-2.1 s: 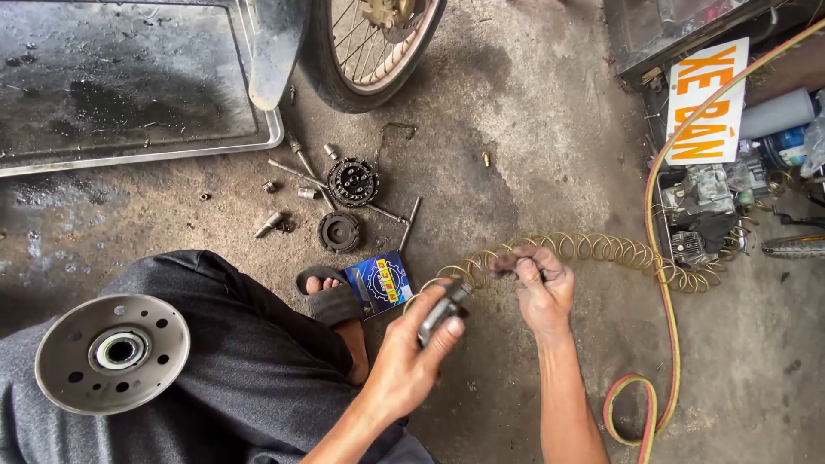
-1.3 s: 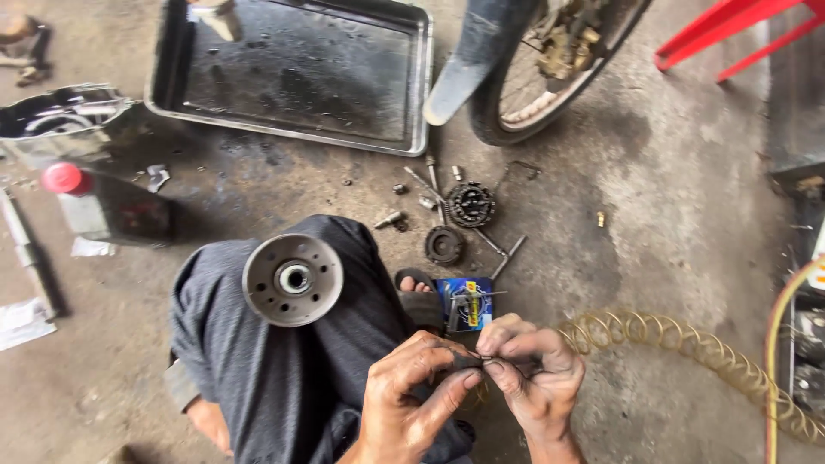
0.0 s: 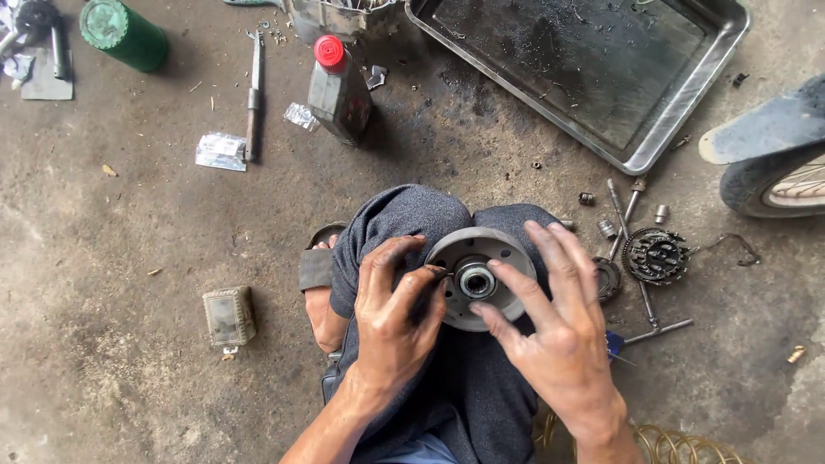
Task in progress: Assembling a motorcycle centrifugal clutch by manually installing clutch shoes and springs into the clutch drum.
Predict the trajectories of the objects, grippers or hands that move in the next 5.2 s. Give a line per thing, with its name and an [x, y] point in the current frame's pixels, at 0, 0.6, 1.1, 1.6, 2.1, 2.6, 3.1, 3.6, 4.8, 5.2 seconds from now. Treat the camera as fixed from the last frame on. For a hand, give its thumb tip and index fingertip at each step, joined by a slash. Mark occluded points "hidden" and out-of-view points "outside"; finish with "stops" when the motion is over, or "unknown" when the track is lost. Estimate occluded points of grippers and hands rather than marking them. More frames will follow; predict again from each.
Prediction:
gray metal clutch drum: [480, 278] [483, 286] [519, 297] [521, 315] [528, 317] [526, 327] [520, 328] [516, 327] stops
left hand: [440, 280]/[436, 271] [489, 359]/[484, 360] [440, 367]/[417, 373] [516, 402]/[520, 392] [517, 374]/[529, 356] [505, 351]/[511, 337] [510, 360]/[515, 349] [505, 351]/[505, 344] [502, 359]/[507, 348] [498, 357]/[503, 347]
right hand: [476, 303]/[493, 261] [491, 290]/[498, 224] [557, 281]/[560, 265] [563, 330]/[575, 303] [563, 360]/[581, 308] [552, 383]/[558, 308] [557, 387]/[561, 308] [553, 388]/[557, 316] [554, 375]/[564, 315] [546, 372]/[562, 316]

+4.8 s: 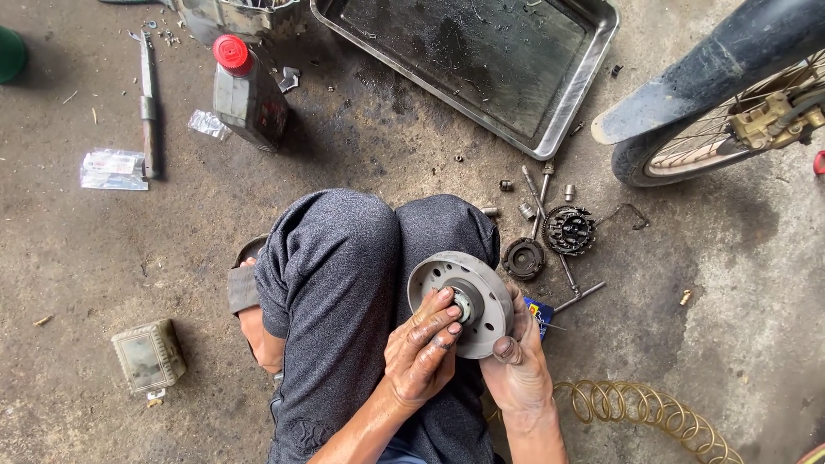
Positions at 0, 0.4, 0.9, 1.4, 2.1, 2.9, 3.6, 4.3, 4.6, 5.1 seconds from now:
gray metal clutch drum: [460, 305] [459, 304] [463, 302] [485, 291] [463, 304] [460, 304] [458, 302] [465, 303] [460, 302] [475, 293]
left hand: [452, 338]/[455, 327] [448, 337]/[451, 326] [454, 336]/[458, 325] [421, 307]/[419, 296] [440, 316]/[438, 310] [444, 318]/[438, 310] [442, 310]/[435, 309] [424, 314]/[426, 304] [425, 297]/[424, 292] [412, 295]/[414, 281]
right hand: [500, 344]/[502, 288] [492, 344]/[500, 290] [501, 338]/[501, 288] [535, 311]/[508, 266] [503, 346]/[506, 285] [499, 349]/[489, 304] [500, 341]/[490, 305] [494, 346]/[515, 327] [485, 343]/[497, 291] [489, 316]/[508, 266]

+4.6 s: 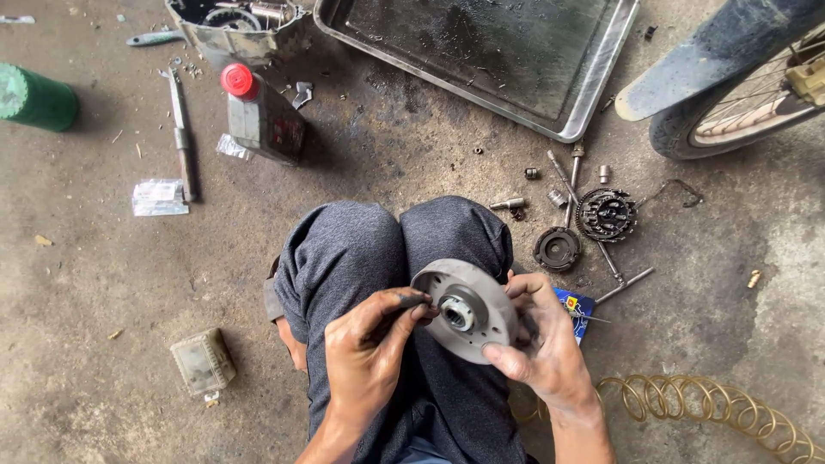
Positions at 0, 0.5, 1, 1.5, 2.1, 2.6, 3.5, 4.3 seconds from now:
gray metal clutch drum: [464, 311] [484, 298] [469, 312] [463, 314] [468, 317] stops
left hand: [422, 309]/[421, 304] [406, 308]/[408, 294] [445, 319]/[440, 312] [457, 318]/[449, 314] [453, 322]/[451, 311] [454, 322]/[445, 318] [450, 322]/[446, 317] [451, 331]/[449, 317]
right hand: [489, 353]/[505, 297] [496, 324]/[518, 268] [463, 345]/[509, 293] [459, 349]/[495, 300] [459, 347]/[495, 304] [461, 352]/[486, 305] [467, 349]/[487, 314] [463, 350]/[501, 337]

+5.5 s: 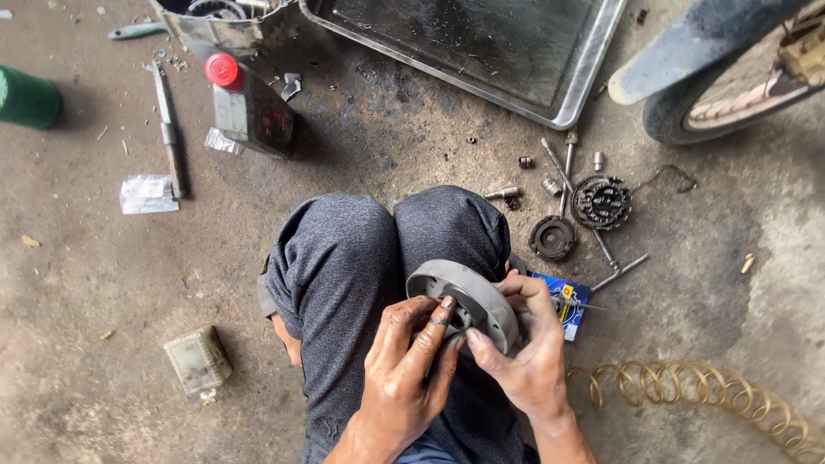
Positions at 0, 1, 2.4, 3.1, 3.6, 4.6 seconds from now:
left hand: [458, 338]/[447, 305] [438, 328]/[425, 299] [429, 333]/[426, 306] [434, 332]/[430, 305] [423, 319]/[425, 292] [436, 301]/[434, 302]
right hand: [470, 334]/[496, 292] [464, 323]/[480, 280] [458, 330]/[485, 301] [459, 329]/[487, 301] [462, 326]/[488, 293] [462, 322]/[484, 287]

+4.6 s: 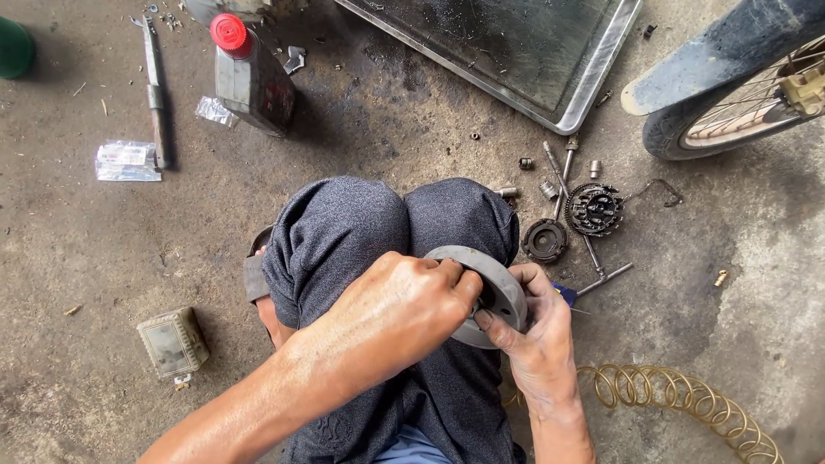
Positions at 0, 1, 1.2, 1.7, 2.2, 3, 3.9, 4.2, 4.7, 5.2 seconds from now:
gray metal clutch drum: [477, 296] [482, 294] [478, 294] [515, 319] [529, 364] [527, 371] [504, 346] [505, 311] [510, 334] [534, 338]
left hand: [455, 297]/[453, 298] [464, 303]/[460, 278] [459, 299]/[458, 279] [494, 355]/[460, 267] [514, 389]/[477, 319] [510, 402]/[484, 314] [484, 325]/[467, 289] [504, 344]/[453, 244] [663, 294]/[727, 194] [726, 322]/[776, 163]
right hand: [480, 320]/[499, 285] [479, 312]/[513, 269] [482, 309]/[508, 270] [537, 336]/[546, 287] [548, 378]/[581, 322] [552, 392]/[582, 316] [581, 389]/[564, 301] [592, 289]/[529, 251] [589, 303]/[551, 254] [627, 315]/[590, 243]

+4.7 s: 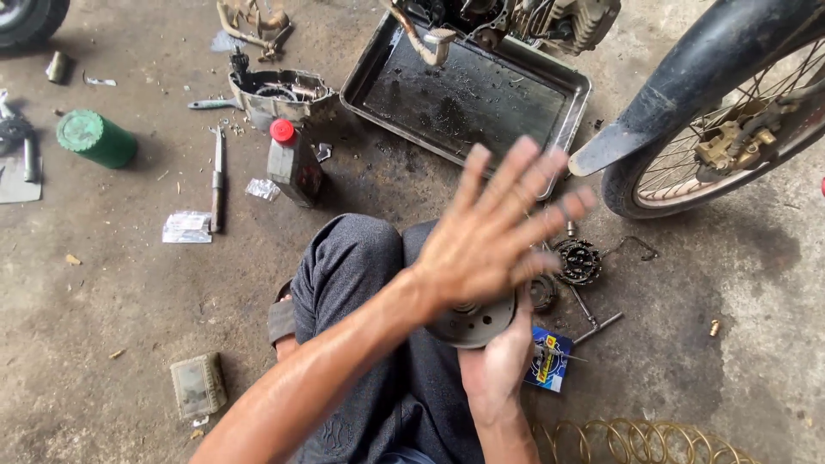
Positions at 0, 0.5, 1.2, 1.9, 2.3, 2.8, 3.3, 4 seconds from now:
gray metal clutch drum: [472, 313] [484, 305] [511, 302] [551, 289] [544, 297] [539, 290] [576, 284] [549, 329]
left hand: [567, 265]/[587, 191] [581, 257]/[581, 160] [529, 332]/[513, 286] [424, 326]/[414, 266] [537, 441]/[545, 351] [553, 384]/[604, 339] [332, 306]/[221, 200] [503, 387]/[539, 364]
right hand: [523, 280]/[498, 253] [541, 277]/[517, 236] [588, 353]/[560, 285] [644, 315]/[638, 261] [641, 313]/[605, 258] [644, 315]/[617, 266] [687, 307]/[646, 244] [686, 406]/[666, 316]

